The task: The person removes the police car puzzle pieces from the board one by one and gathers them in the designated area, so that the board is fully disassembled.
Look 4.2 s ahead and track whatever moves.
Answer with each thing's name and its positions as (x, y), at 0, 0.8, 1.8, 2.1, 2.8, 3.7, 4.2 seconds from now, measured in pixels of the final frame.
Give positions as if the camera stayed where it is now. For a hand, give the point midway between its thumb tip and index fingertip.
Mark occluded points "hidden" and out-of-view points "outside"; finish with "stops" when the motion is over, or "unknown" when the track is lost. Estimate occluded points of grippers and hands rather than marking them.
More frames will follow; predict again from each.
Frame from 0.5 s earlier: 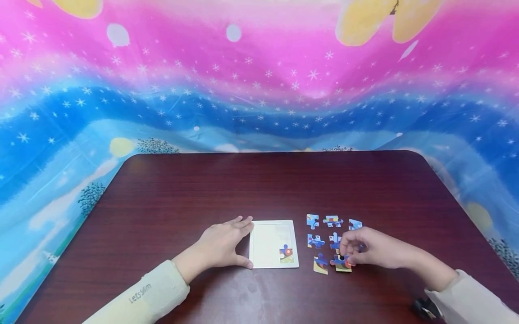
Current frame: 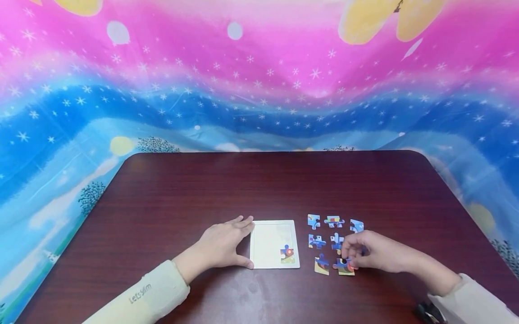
right hand: (350, 262) (329, 250) (288, 254) (285, 255) (286, 255) (287, 254) (292, 252)

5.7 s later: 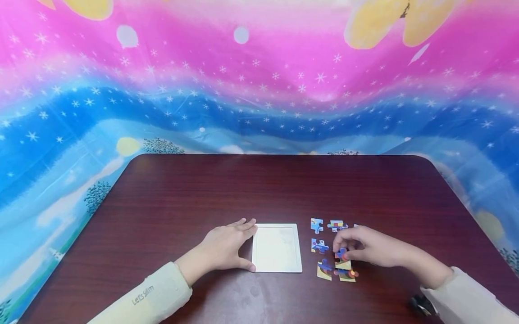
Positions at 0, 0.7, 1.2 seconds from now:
blue, red and yellow corner puzzle piece: (343, 259) (367, 267) (369, 270)
right hand: (342, 257) (365, 265) (368, 267)

